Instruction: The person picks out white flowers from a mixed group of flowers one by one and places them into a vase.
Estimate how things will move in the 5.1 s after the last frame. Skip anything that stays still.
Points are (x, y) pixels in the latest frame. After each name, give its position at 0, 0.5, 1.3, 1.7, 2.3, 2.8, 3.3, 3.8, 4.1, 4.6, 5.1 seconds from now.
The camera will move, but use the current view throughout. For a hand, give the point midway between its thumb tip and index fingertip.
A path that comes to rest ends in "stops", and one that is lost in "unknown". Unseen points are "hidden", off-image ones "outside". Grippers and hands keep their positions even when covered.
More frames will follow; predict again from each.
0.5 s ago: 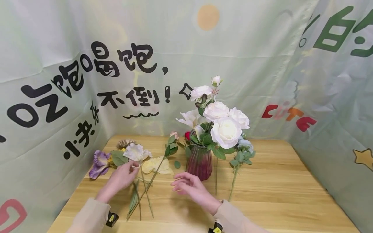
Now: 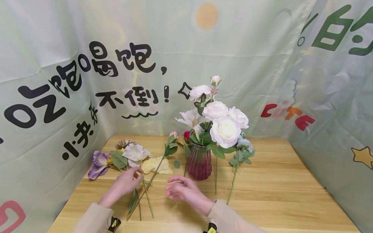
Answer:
white iris flower with green stem: (136, 154) (136, 154) (136, 154) (136, 154) (137, 152) (138, 152) (134, 146) (130, 134) (129, 127) (135, 114) (150, 94)
left hand: (146, 176) (147, 177) (149, 180) (149, 180) (145, 169) (146, 172) (143, 167) (141, 160) (141, 154) (147, 141) (162, 125)
right hand: (172, 186) (169, 188) (169, 189) (170, 189) (173, 188) (173, 190) (171, 194) (176, 191) (182, 189) (198, 184) (215, 174)

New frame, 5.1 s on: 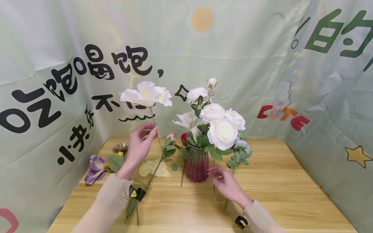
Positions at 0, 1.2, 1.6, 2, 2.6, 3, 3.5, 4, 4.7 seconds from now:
white iris flower with green stem: (147, 97) (173, 69) (183, 81) (187, 83) (194, 90) (195, 101) (197, 115) (195, 125) hidden
left hand: (159, 127) (187, 107) (193, 114) (195, 116) (199, 121) (200, 129) (199, 137) (199, 139) unknown

